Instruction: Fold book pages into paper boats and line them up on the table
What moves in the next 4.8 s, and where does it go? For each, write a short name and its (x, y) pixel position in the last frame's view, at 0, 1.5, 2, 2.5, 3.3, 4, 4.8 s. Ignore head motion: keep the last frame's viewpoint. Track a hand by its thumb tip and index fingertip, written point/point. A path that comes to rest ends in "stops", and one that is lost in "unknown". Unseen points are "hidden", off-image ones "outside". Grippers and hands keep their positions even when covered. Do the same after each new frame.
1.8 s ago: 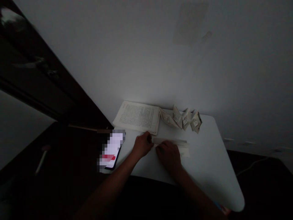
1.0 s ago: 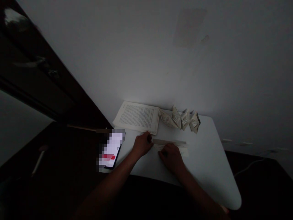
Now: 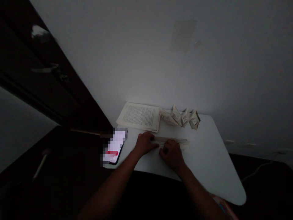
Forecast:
left hand: (157, 146)/(154, 140) (151, 139)/(152, 140) (163, 147)/(163, 144) (177, 156)/(175, 152) (177, 152)/(174, 151) (174, 150)/(173, 151) (173, 151)/(173, 152)
right hand: (162, 149)/(164, 153) (183, 142)/(187, 138) (179, 144)/(178, 143) (180, 144)/(179, 145) (179, 145)/(179, 145) (180, 148)/(179, 146) (177, 150)/(177, 141)

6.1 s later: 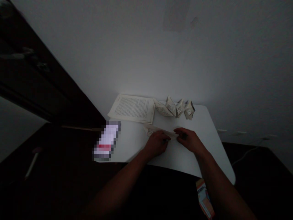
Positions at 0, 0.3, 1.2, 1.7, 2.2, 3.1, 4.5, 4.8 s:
folded printed book page: (164, 134) (164, 134) (164, 133) (164, 133) (164, 133) (168, 134) (167, 129) (167, 128)
left hand: (166, 142)/(170, 140) (168, 144)/(169, 141) (168, 144)/(171, 139) (168, 144)/(170, 139) (168, 144)/(170, 139) (148, 133)/(145, 128) (151, 133)/(149, 131) (151, 132)/(150, 130)
right hand: (179, 138)/(174, 132) (179, 139)/(174, 133) (172, 140)/(171, 133) (174, 139)/(172, 133) (176, 138)/(173, 133) (185, 130)/(185, 130) (181, 133)/(181, 127) (182, 133)/(182, 130)

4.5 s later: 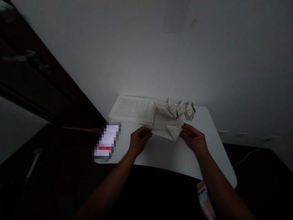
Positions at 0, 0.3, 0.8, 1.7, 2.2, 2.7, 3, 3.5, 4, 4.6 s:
right hand: (181, 134)/(182, 128) (182, 135)/(183, 131) (182, 134)/(182, 134) (177, 137)/(181, 138) (177, 137)/(178, 133) (157, 143)/(153, 136) stops

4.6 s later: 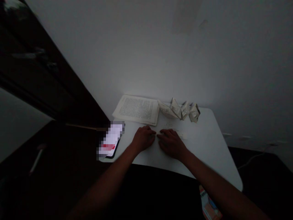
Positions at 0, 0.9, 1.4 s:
left hand: (153, 136)/(155, 133) (154, 131)/(154, 131) (156, 130)/(156, 129)

